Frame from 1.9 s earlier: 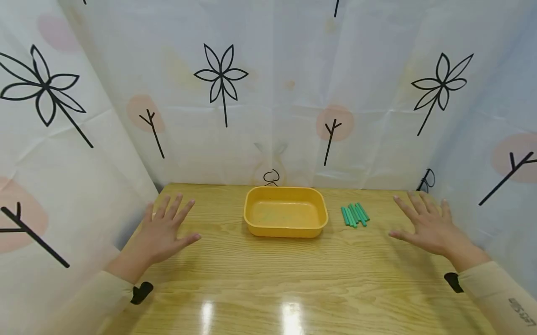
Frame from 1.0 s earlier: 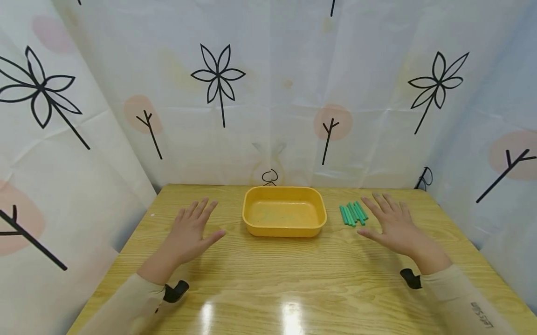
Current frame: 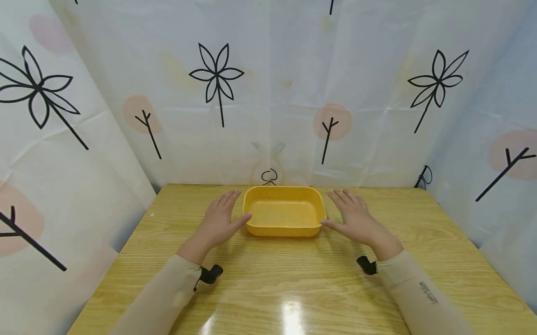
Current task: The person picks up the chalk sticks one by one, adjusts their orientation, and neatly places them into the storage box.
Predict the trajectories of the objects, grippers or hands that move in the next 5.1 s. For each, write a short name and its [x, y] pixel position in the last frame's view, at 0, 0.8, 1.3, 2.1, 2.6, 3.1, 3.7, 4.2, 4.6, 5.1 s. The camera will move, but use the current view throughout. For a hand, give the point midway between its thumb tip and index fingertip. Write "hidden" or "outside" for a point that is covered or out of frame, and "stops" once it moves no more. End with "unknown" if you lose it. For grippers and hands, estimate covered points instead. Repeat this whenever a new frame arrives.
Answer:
right hand: [324, 207] [311, 209] [312, 211] unknown

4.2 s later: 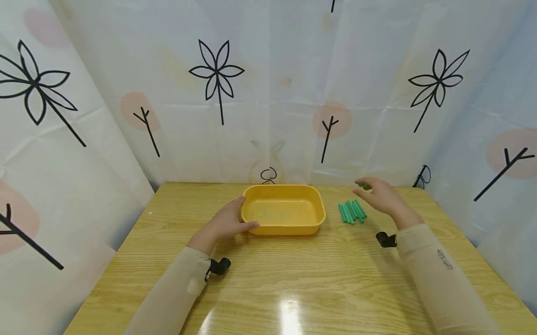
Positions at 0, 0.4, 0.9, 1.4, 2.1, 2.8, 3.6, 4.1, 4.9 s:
green chalk stick: [361, 208] [361, 208] [361, 208] [361, 208] [364, 209] [370, 213] [349, 186] [318, 179] [281, 193]
right hand: [353, 185] [358, 185] [358, 193] [357, 201] [364, 209] [367, 212] [346, 183] [317, 174] [278, 189]

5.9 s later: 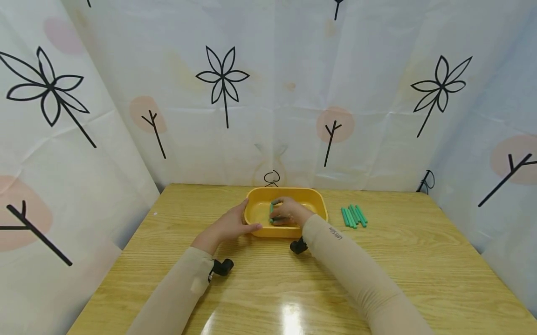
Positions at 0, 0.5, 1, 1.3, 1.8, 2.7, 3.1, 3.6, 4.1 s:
green chalk stick: [272, 213] [256, 213] stops
right hand: [269, 211] [269, 212] [280, 207] [293, 199] [322, 186] [359, 192] [364, 200] [361, 207] [363, 214]

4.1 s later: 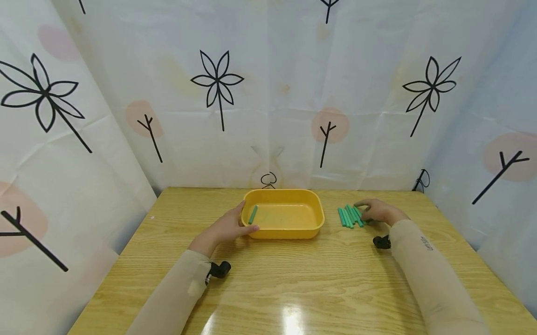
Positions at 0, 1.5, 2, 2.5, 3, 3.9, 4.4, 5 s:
green chalk stick: [358, 214] [345, 196] [324, 191] [304, 191] [284, 194] [266, 213] [264, 215] [255, 216]
right hand: [359, 213] [344, 193] [323, 187] [303, 186] [283, 190] [264, 211] [262, 212] [268, 208]

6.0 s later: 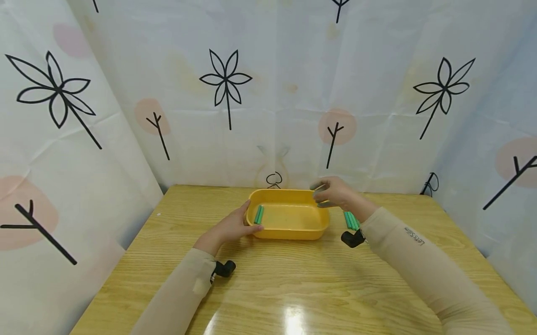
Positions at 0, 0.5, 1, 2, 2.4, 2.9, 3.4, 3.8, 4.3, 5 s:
green chalk stick: [363, 220] [363, 220] [363, 220] [364, 219] [366, 220] [370, 223] [369, 214] [362, 203] [341, 190] [306, 184]
right hand: [311, 194] [337, 194] [360, 196] [361, 216] [365, 220] [367, 220] [366, 209] [360, 197] [341, 185] [305, 179]

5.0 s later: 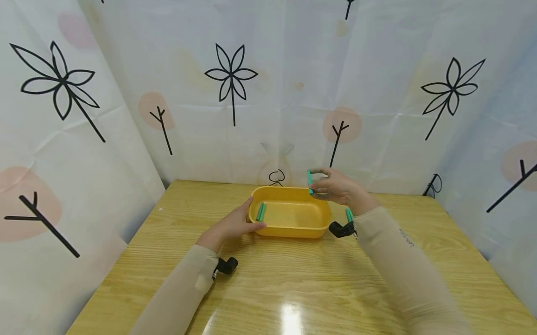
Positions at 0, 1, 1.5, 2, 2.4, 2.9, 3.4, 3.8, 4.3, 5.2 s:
green chalk stick: [310, 182] [277, 203] [273, 210] [266, 213] stops
right hand: [310, 178] [274, 199] [271, 208] [271, 210] [273, 206] [282, 196] [302, 192] [320, 193] [338, 197] [357, 203]

